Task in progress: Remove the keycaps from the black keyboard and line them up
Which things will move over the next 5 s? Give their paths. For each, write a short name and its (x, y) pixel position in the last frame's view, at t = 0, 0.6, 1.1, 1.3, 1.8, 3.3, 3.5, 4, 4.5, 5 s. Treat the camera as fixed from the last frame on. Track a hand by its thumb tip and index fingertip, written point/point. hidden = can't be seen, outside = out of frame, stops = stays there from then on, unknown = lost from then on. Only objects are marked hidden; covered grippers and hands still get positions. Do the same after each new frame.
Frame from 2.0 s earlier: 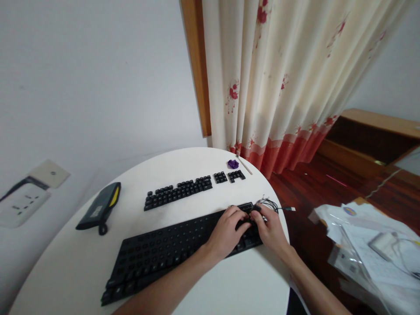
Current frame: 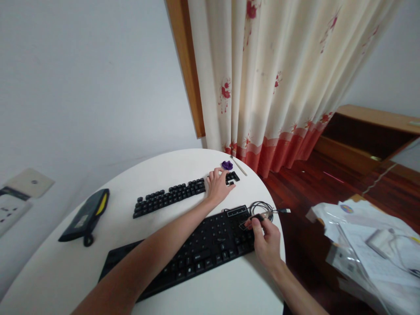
black wire keycap puller: (258, 218) (260, 218) (266, 211) (254, 214) (248, 224) (264, 211) (264, 211) (264, 214) stops
small black keycap: hidden hidden hidden hidden hidden (250, 216) (236, 188) (236, 184) (234, 181) (234, 180)
left hand: (234, 185)/(230, 173) (232, 183)/(227, 171) (236, 190)/(235, 182) (241, 222)/(243, 215) (250, 238)/(247, 230) (248, 212)/(247, 207) (239, 192)/(238, 190) (239, 188)/(237, 182) (238, 184)/(234, 175) (237, 182)/(232, 172)
right hand: (254, 219)/(248, 227) (256, 218)/(250, 227) (260, 213)/(257, 220) (252, 216)/(251, 222) (247, 227)/(246, 233) (261, 212)/(256, 220) (262, 212)/(256, 219) (260, 215)/(255, 223) stops

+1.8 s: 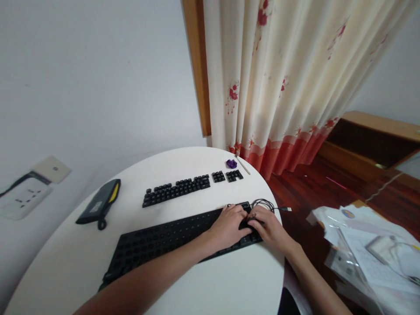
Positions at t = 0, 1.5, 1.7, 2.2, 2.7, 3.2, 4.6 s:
black wire keycap puller: (250, 217) (265, 206) (266, 207) (265, 209) (265, 210) (264, 210) (198, 221)
small black keycap: hidden (252, 211) (239, 184) (239, 181) (238, 179) (237, 178) (232, 183)
left hand: (251, 231)/(248, 224) (250, 206)/(249, 202) (242, 189)/(241, 187) (242, 185)/(240, 180) (241, 182)/(237, 173) (240, 179)/(235, 169) (145, 254)/(159, 241)
right hand: (249, 219)/(247, 225) (262, 207)/(258, 214) (263, 207)/(258, 214) (261, 210)/(256, 217) (262, 211)/(256, 217) (260, 211)/(256, 219) (192, 223)/(189, 229)

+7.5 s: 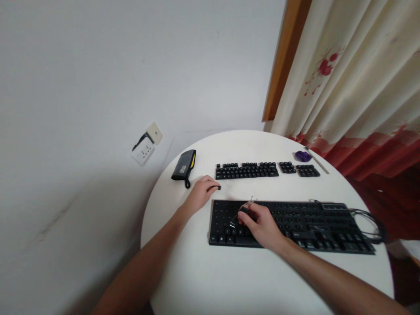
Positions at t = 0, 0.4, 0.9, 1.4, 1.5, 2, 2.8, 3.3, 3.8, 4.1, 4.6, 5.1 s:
black wire keycap puller: (243, 211) (244, 210) (244, 211) (243, 212) (243, 212) (243, 212) (243, 212) (244, 211) (243, 212) (243, 212) (235, 222) (232, 219)
left hand: (218, 188)/(221, 187) (216, 190)/(218, 183) (220, 186)/(222, 182) (222, 185)/(225, 182) (221, 185)/(225, 182) (221, 186)/(225, 183) (220, 183)/(222, 183) (219, 183)/(215, 176) (221, 185)/(212, 176) (219, 183)/(212, 175) (227, 226)/(231, 219) (231, 240)/(228, 228)
right hand: (240, 213)/(240, 219) (240, 214)/(240, 219) (239, 214)/(239, 219) (239, 214)/(239, 219) (239, 214)/(239, 219) (239, 214)/(239, 219) (239, 215)/(239, 219) (239, 214)/(240, 220) (239, 214)/(240, 220) (239, 214)/(240, 219) (231, 227)/(228, 232) (230, 221)/(232, 230)

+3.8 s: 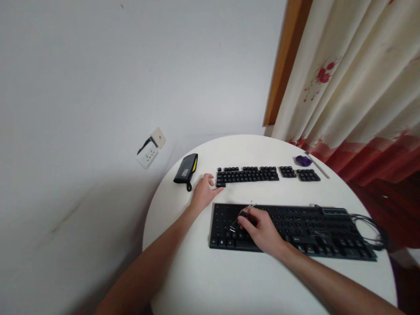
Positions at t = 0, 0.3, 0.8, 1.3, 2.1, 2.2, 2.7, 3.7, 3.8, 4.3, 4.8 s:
black wire keycap puller: (243, 215) (244, 215) (235, 225) (232, 221) (253, 205) (254, 204) (262, 197) (259, 201) (259, 201) (258, 203) (247, 216)
small black keycap: hidden hidden hidden (228, 237) (240, 214) (242, 215) (235, 183) (227, 184) stops
left hand: (222, 188)/(214, 179) (220, 187)/(213, 179) (227, 229)/(231, 222) (231, 243)/(228, 231) (241, 218)/(247, 214) (242, 219)/(247, 215) (237, 190)/(238, 186) (230, 188)/(228, 175) (229, 188)/(228, 174) (228, 185)/(226, 174) (237, 213)/(236, 215)
right hand: (239, 217)/(240, 223) (240, 217)/(240, 222) (231, 230)/(228, 235) (230, 223)/(232, 233) (248, 206)/(247, 211) (249, 205)/(248, 211) (257, 197)/(253, 206) (253, 202)/(250, 210) (253, 202)/(250, 210) (252, 204)/(253, 213) (243, 218)/(247, 227)

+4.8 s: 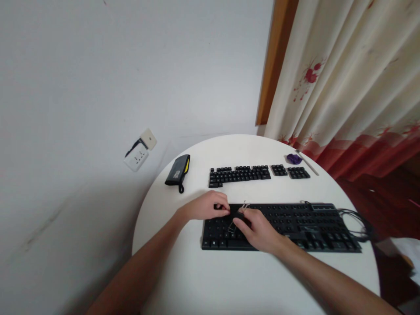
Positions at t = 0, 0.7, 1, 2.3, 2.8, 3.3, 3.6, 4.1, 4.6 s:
black wire keycap puller: (239, 216) (227, 229) (232, 219) (252, 197) (252, 198) (252, 199) (253, 198) (252, 198) (247, 201)
small black keycap: hidden hidden (227, 236) (242, 209) (228, 186) (226, 187) stops
left hand: (229, 213)/(228, 216) (226, 244)/(222, 229) (229, 241)/(225, 229) (244, 211)/(246, 207) (230, 190)/(230, 187) (229, 191)/(226, 181) (227, 189)/(224, 179) (226, 187)/(223, 173) (235, 213)/(235, 216)
right hand: (235, 219)/(239, 227) (227, 234)/(225, 238) (229, 221)/(229, 232) (248, 199)/(246, 207) (247, 199)/(244, 209) (247, 199)/(245, 210) (247, 200)/(245, 210) (247, 200)/(244, 211) (243, 203)/(245, 211)

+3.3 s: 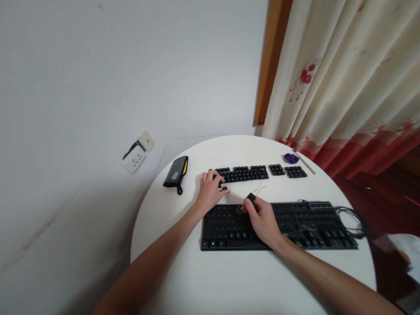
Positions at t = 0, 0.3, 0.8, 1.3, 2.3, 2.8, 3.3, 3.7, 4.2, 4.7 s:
black wire keycap puller: (251, 199) (251, 198) (250, 198) (245, 201) (234, 222) (234, 224) (238, 233) (235, 221) (238, 212) (248, 200)
small black keycap: hidden hidden hidden hidden hidden hidden hidden (233, 236) (233, 227) (236, 208)
left hand: (228, 192)/(224, 182) (226, 190)/(222, 179) (225, 188)/(221, 174) (234, 214)/(233, 216) (230, 221)/(229, 223) (229, 220)/(229, 222) (232, 244)/(226, 232) (235, 241)/(229, 232) (234, 239)/(231, 232) (239, 212)/(242, 206)
right hand: (245, 199)/(243, 210) (245, 200)/(243, 210) (245, 200)/(243, 211) (241, 204)/(243, 211) (232, 228)/(238, 236) (231, 230)/(239, 237) (235, 237)/(235, 240) (233, 228)/(233, 232) (234, 218)/(233, 227) (244, 201)/(242, 210)

